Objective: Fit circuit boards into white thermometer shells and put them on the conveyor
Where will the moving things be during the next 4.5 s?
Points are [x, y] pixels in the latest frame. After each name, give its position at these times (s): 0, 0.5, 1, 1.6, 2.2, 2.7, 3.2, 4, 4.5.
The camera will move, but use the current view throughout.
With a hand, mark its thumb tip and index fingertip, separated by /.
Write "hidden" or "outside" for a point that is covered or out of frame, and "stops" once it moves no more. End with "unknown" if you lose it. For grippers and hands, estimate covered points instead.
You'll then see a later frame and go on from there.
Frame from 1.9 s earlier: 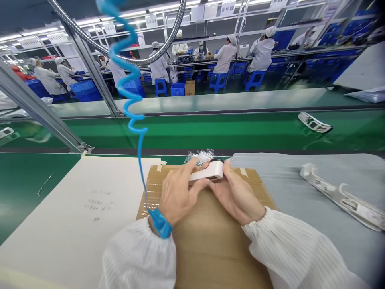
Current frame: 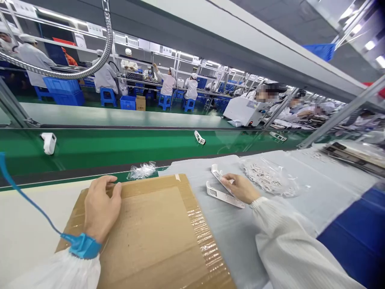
white thermometer body with circuit board: [199, 138] [199, 138] [199, 138] [199, 138] [138, 169] [145, 184] [128, 175] [124, 175] [109, 174]
white thermometer cover shell: [224, 196] [224, 196] [222, 183] hidden hidden [211, 188] [211, 188] [211, 188] hidden
white thermometer cover shell: [223, 181] [233, 173] [229, 179] stops
left hand: [120, 183]/[118, 179] [120, 181]/[117, 181] [121, 183]/[118, 180] [119, 182]/[119, 179] [129, 177]/[126, 165] [137, 185]/[143, 184] [125, 177]/[128, 177] [123, 183]/[125, 179] [115, 176]/[115, 175]
right hand: [224, 181]/[225, 184] [232, 173]/[234, 177] [217, 183]/[221, 185] [189, 143]/[191, 138] [150, 153]/[146, 154] [153, 179]/[154, 183] [137, 168]/[140, 171] [137, 172]/[141, 181] [161, 164]/[162, 164]

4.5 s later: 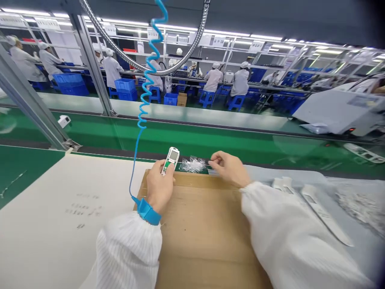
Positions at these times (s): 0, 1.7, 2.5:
white thermometer body with circuit board: [170, 161] [191, 165] [203, 182]
white thermometer cover shell: hidden [202, 171] [215, 178]
left hand: [173, 165]/[171, 163] [198, 174]/[190, 176] [209, 187]/[207, 173]
right hand: [213, 162]/[214, 163] [199, 170]/[201, 159] [224, 163]/[209, 168]

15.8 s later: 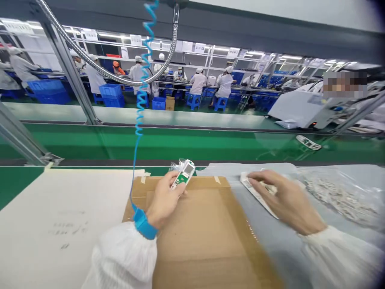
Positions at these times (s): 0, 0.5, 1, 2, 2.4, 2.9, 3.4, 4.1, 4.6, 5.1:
white thermometer body with circuit board: [182, 177] [184, 184] [162, 170] [173, 172] [169, 164] [191, 176] [195, 177] [189, 181] [201, 181] [211, 192]
white thermometer cover shell: [256, 192] [256, 192] [256, 192] [187, 177] [184, 180] [192, 174] [195, 177] [190, 180] [201, 182] [211, 193]
left hand: [186, 182]/[183, 174] [182, 189]/[188, 179] [168, 171]/[167, 169] [185, 180]/[177, 174] [168, 168]/[173, 168] [192, 184]/[192, 175] [197, 187]/[187, 179] [197, 184]/[198, 174] [197, 191]/[192, 183] [211, 203]/[204, 189]
right hand: [253, 180]/[250, 177] [197, 178]/[198, 184] [194, 167]/[194, 167] [192, 170]/[190, 167] [192, 179]/[188, 170] [201, 168]/[193, 168] [205, 164]/[195, 171] [198, 174]/[190, 176] [211, 162]/[206, 170] [212, 163]/[212, 178]

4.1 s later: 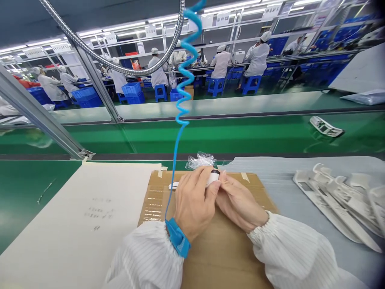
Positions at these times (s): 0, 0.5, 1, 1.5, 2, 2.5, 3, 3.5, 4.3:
white thermometer body with circuit board: [208, 178] [223, 178] [236, 192] [238, 190] [206, 177] [211, 181] [198, 191] [194, 171] [147, 137]
white thermometer cover shell: [208, 178] [224, 180] [238, 194] [239, 192] [206, 179] [212, 182] [196, 191] [193, 171] [147, 137]
left hand: [218, 182]/[219, 170] [218, 189]/[213, 180] [236, 205]/[227, 187] [238, 206]/[227, 185] [216, 181]/[207, 170] [206, 171]/[207, 177] [192, 165]/[206, 183] [184, 160]/[190, 180] [175, 147]/[175, 146]
right hand: [219, 171]/[208, 172] [236, 157]/[230, 165] [239, 157]/[238, 176] [240, 156]/[233, 171] [218, 171]/[209, 165] [226, 161]/[208, 163] [215, 174]/[205, 168] [220, 166]/[215, 158] [220, 168]/[221, 164]

